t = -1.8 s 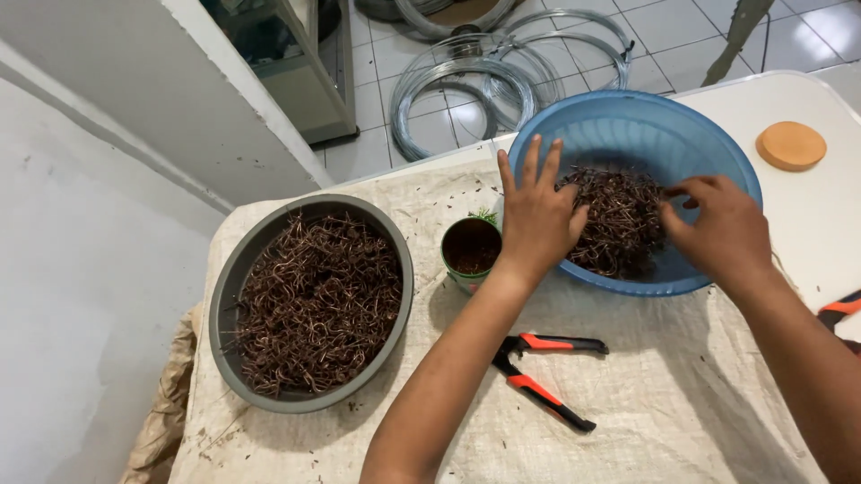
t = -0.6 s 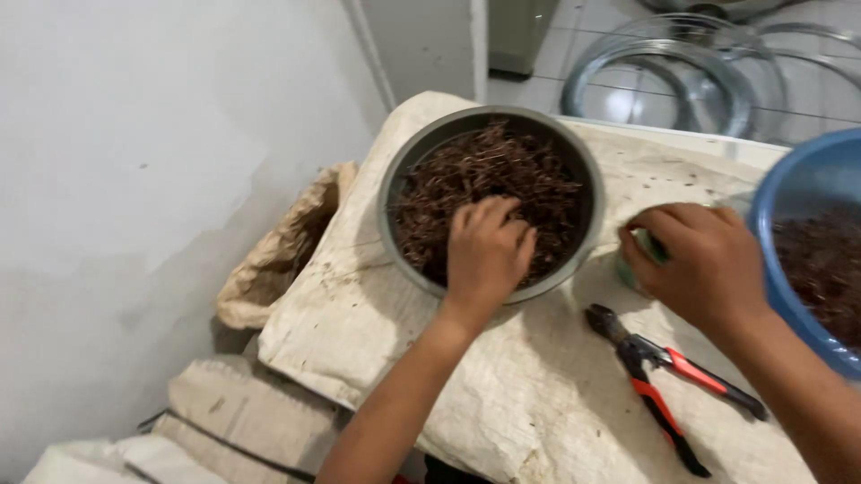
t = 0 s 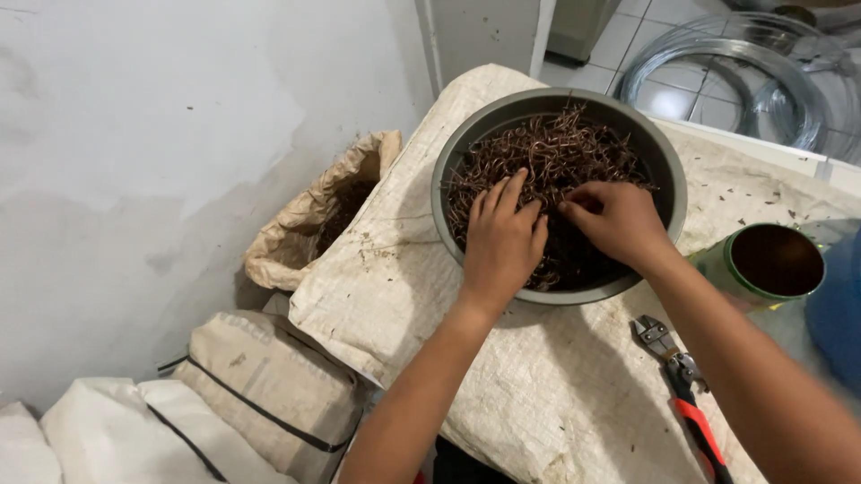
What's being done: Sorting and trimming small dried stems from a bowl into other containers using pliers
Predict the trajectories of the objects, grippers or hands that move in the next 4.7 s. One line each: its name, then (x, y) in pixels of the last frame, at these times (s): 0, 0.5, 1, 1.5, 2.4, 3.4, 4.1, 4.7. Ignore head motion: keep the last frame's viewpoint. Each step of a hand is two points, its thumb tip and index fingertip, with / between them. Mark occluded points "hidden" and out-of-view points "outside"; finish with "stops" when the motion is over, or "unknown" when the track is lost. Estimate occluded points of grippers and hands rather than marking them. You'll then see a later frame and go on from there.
red and black cutting pliers: (690, 390) (690, 390) (690, 390) (690, 390) (690, 390) (690, 390) (708, 411) (762, 390)
thin bent brown stem: hidden (603, 191) (622, 233) (668, 236) (774, 292) (770, 324) (776, 282) (774, 291)
left hand: (543, 217)/(539, 204) (544, 219)/(541, 203) (546, 213)/(544, 201) (657, 237)/(660, 225) (763, 294)/(769, 290) (799, 339)/(798, 321) (771, 287)/(765, 282) (773, 296)/(769, 286)
right hand: (566, 200)/(567, 193) (608, 183)/(602, 188) (632, 237)/(622, 225) (669, 275)/(669, 263) (776, 368)/(776, 340) (741, 337)/(730, 337) (703, 465)/(746, 400) (750, 420)/(769, 361)

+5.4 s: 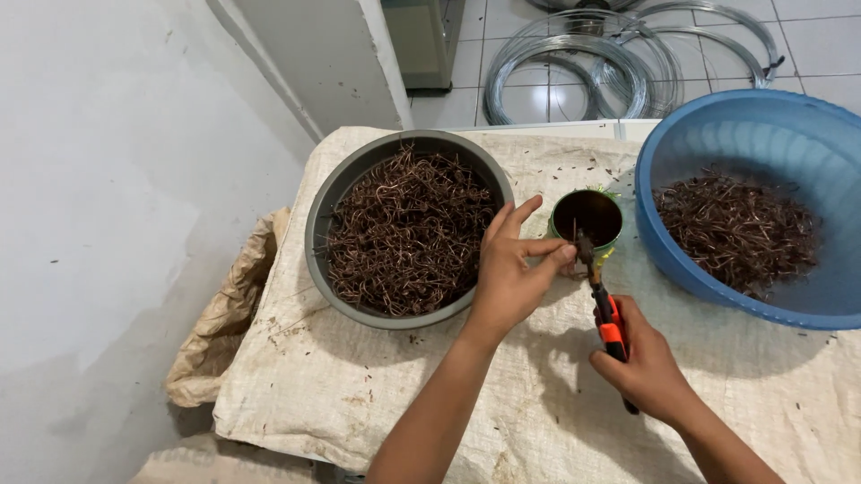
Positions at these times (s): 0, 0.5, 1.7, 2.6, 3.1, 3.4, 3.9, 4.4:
red and black cutting pliers: (608, 319) (581, 309) (615, 339) (617, 347) stops
thin bent brown stem: (574, 245) (575, 228) (553, 228) (748, 260) hidden hidden hidden hidden
left hand: (570, 249)/(574, 241) (574, 226)/(571, 235) (546, 238)/(549, 239) (745, 237)/(737, 240) (792, 230)/(781, 233) (700, 254)/(700, 246) (435, 260)/(431, 255) (422, 261)/(420, 260)
right hand: (594, 355)/(595, 324) (567, 351)/(564, 336) (601, 368)/(618, 306) (763, 275)/(774, 261) outside (780, 231)/(784, 218) (480, 259)/(479, 241) (455, 248)/(459, 232)

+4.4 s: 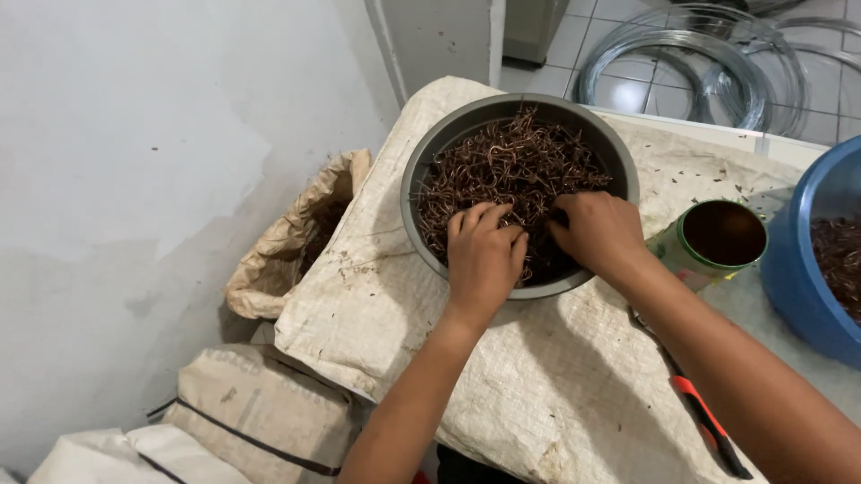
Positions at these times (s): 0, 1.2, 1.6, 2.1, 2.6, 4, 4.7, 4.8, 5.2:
red and black cutting pliers: (683, 372) (683, 372) (683, 372) (683, 372) (683, 372) (683, 372) (707, 389) (746, 399) (743, 392)
thin bent brown stem: hidden (680, 225) (693, 227) (708, 237) (732, 237) (753, 281) (763, 256) (762, 254) (755, 262)
left hand: (525, 234)/(521, 233) (656, 240)/(664, 234) (688, 249)/(688, 228) (708, 244)/(702, 230) (727, 247)/(729, 232) (768, 284)/(759, 271) (761, 263)/(759, 251) (759, 259)/(755, 247) (758, 267)/(753, 256)
right hand: (553, 229)/(560, 214) (698, 236)/(692, 205) (705, 233)/(708, 199) (709, 268)/(721, 262) (703, 320)/(708, 305) (734, 309)/(720, 293) (706, 432)/(745, 377) (758, 431)/(744, 390) (755, 437)/(722, 372)

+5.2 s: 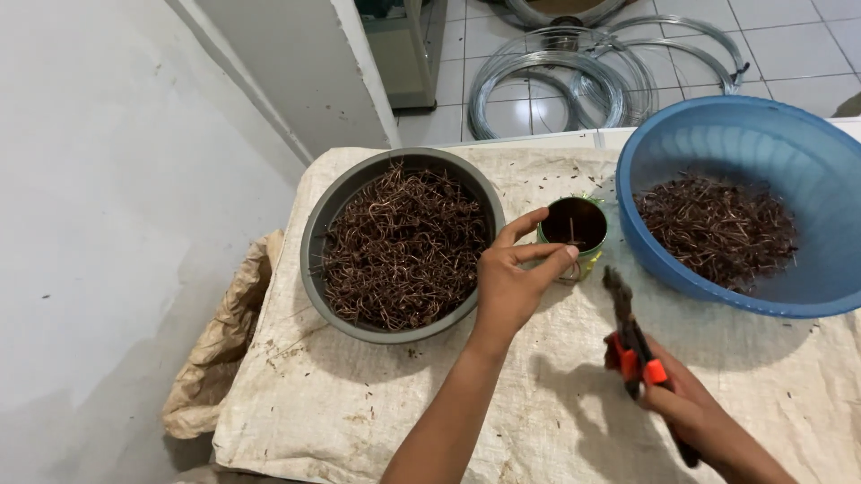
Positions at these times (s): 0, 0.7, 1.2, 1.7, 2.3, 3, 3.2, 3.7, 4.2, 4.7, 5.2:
red and black cutting pliers: (635, 352) (612, 314) (599, 310) (581, 309) (563, 304) (561, 303) (556, 303) (556, 296) (599, 353) (608, 356) (608, 356)
thin bent brown stem: (573, 246) (574, 247) (562, 242) (563, 233) (559, 224) (559, 224) (557, 223) (563, 217) (525, 191) (672, 194) hidden
left hand: (574, 250)/(572, 241) (571, 249)/(571, 240) (560, 245)/(561, 238) (561, 234)/(562, 233) (559, 227)/(553, 227) (559, 225)/(551, 226) (560, 224)/(550, 225) (560, 218)/(553, 213) (527, 192)/(527, 180) (667, 202)/(661, 196) (800, 223)/(776, 232)
right hand: (639, 392)/(610, 340) (599, 340)/(604, 302) (586, 337)/(598, 330) (564, 341)/(569, 333) (548, 340)/(551, 328) (544, 334)/(554, 326) (542, 330)/(546, 323) (540, 321)/(531, 309) (583, 368)/(591, 313) (669, 326)/(678, 307) (800, 261)/(812, 252)

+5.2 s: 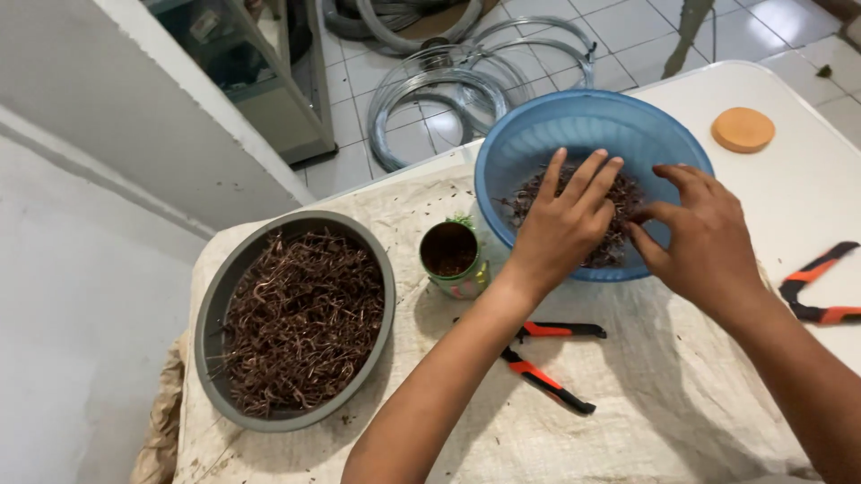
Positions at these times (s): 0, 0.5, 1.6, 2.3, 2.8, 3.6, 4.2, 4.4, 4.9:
thin bent brown stem: hidden hidden hidden hidden hidden hidden (309, 295) (333, 304) (394, 297)
left hand: (611, 200)/(600, 210) (612, 204)/(609, 196) (301, 351)/(289, 349) (300, 348)/(298, 347) (300, 348)/(297, 347) (304, 350)/(304, 347) (297, 351)/(296, 348) (285, 347)/(283, 342) (391, 307)/(388, 298)
right hand: (631, 227)/(638, 216) (678, 215)/(682, 206) (348, 317)/(356, 303) (343, 311)/(341, 301) (334, 314)/(332, 299) (320, 310)/(331, 301) (313, 293)/(314, 281) (329, 300)/(324, 270) (411, 320)/(403, 322)

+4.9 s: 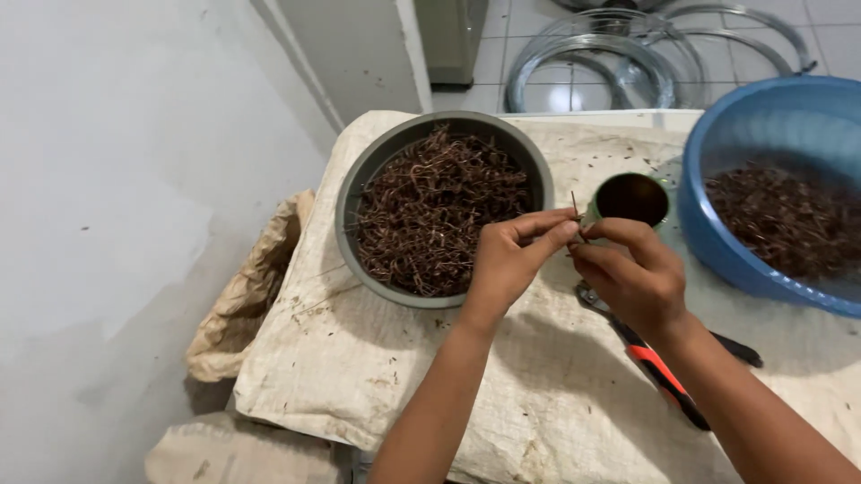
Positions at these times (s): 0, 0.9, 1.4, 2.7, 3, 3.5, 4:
red and black cutting pliers: (647, 343) (647, 343) (647, 343) (671, 309) (658, 306) (641, 305) (617, 289)
thin bent brown stem: (577, 219) (638, 220) (634, 228) (640, 232) (630, 235) (635, 231) (622, 207)
left hand: (579, 225)/(573, 217) (641, 225)/(639, 217) (642, 231)/(634, 223) (642, 236)/(636, 230) (630, 237)/(630, 228) (639, 235)/(631, 230) (624, 206)/(616, 207)
right hand: (575, 252)/(571, 249) (623, 251)/(625, 232) (621, 258)/(620, 237) (664, 345)/(668, 290) (651, 342)/(655, 287) (632, 342)/(620, 309) (601, 331)/(593, 308)

